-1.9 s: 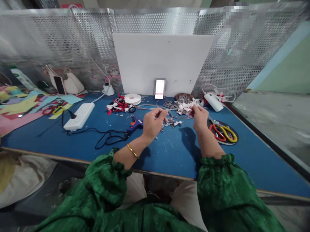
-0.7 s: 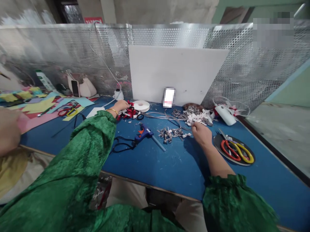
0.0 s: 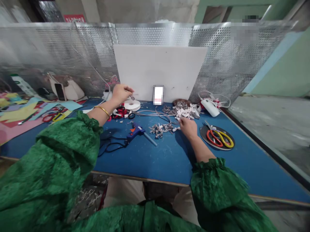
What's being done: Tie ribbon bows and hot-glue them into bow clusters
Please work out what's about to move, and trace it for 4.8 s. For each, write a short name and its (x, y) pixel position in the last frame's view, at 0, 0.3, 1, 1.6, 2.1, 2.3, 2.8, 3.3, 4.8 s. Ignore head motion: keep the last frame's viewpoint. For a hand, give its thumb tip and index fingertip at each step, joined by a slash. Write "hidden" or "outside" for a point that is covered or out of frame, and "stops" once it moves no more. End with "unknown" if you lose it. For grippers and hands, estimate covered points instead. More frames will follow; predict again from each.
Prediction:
blue hot glue gun: (136, 131) (136, 131) (136, 131) (136, 131) (136, 131) (136, 131) (134, 134) (102, 131) hidden
small patterned ribbon bow: (132, 98) (162, 112) (169, 120) hidden hidden hidden hidden hidden hidden
left hand: (132, 94)/(133, 92) (159, 110)/(160, 108) (167, 122)/(169, 120) (135, 116)/(138, 116) (114, 122)/(113, 126) (129, 136)/(124, 136) (128, 141)/(126, 138) (100, 137)/(96, 136) (144, 121)/(146, 121)
right hand: (180, 121)/(180, 123) (175, 116)/(174, 122) (169, 120)/(170, 122) (184, 121)/(180, 120) (178, 123)/(176, 124) (177, 124)/(175, 124) (178, 124)/(175, 124) (177, 125)/(174, 125) (159, 126)/(157, 125)

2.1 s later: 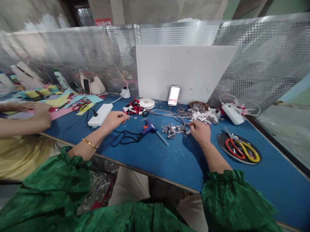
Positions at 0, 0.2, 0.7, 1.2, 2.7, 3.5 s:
blue hot glue gun: (149, 129) (149, 129) (147, 130) (119, 124) hidden hidden
left hand: (130, 116)/(128, 120) (142, 131)/(137, 131) (141, 136)/(139, 133) (116, 129)/(113, 128) (159, 118)/(160, 119) (139, 104)/(136, 104)
right hand: (192, 125)/(190, 126) (192, 126)/(189, 126) (192, 126)/(189, 126) (191, 127)/(188, 127) (173, 126)/(171, 124) (182, 121)/(186, 130)

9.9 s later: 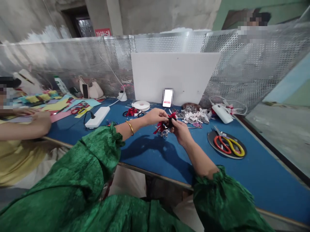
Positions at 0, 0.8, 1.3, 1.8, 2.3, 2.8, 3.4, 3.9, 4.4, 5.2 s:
bunch of red and white bow hair ties: (168, 122) (177, 120) (178, 120) (179, 119) (177, 117) (173, 118) (179, 120) (176, 121) (175, 119) (174, 121)
left hand: (168, 121)/(168, 121) (152, 108)/(152, 108) (128, 116)/(127, 114) (139, 108)/(137, 111) (171, 120)/(171, 122) (168, 119)/(168, 122) (138, 109)/(134, 109) (136, 99)/(134, 102) (172, 123)/(173, 124) (133, 116)/(131, 115)
right hand: (171, 120)/(168, 122) (178, 118)/(180, 120) (177, 119)/(180, 120) (179, 118)/(180, 118) (176, 118)/(176, 119) (166, 124)/(170, 121) (178, 118)/(180, 119) (175, 119)/(177, 120) (177, 116)/(177, 120) (173, 121)/(177, 122)

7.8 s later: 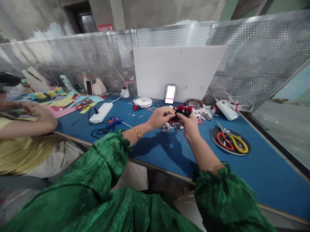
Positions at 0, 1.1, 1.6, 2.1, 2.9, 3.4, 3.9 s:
bunch of red and white bow hair ties: (181, 113) (187, 111) (175, 113) (168, 113) (162, 112) (170, 118) (170, 117)
left hand: (174, 115)/(175, 116) (168, 112)/(167, 112) (170, 117)/(168, 120) (173, 119)/(166, 122) (165, 113)/(164, 113) (170, 117)/(168, 120) (170, 118)/(167, 120)
right hand: (178, 113)/(180, 115) (183, 112)/(187, 114) (171, 118)/(175, 118) (170, 127)/(170, 124) (206, 114)/(207, 112) (223, 115)/(233, 107) (236, 124)/(241, 117)

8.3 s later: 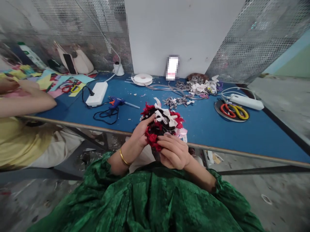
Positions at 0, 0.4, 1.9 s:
bunch of red and white bow hair ties: (153, 115) (155, 108) (141, 78)
bunch of red, pink and white bow hair ties: (166, 129) (165, 122) (169, 96)
left hand: (158, 114)/(159, 116) (156, 104)/(157, 107) (149, 79)/(143, 83)
right hand: (162, 154)/(161, 156) (180, 132)/(185, 125) (186, 84)/(188, 81)

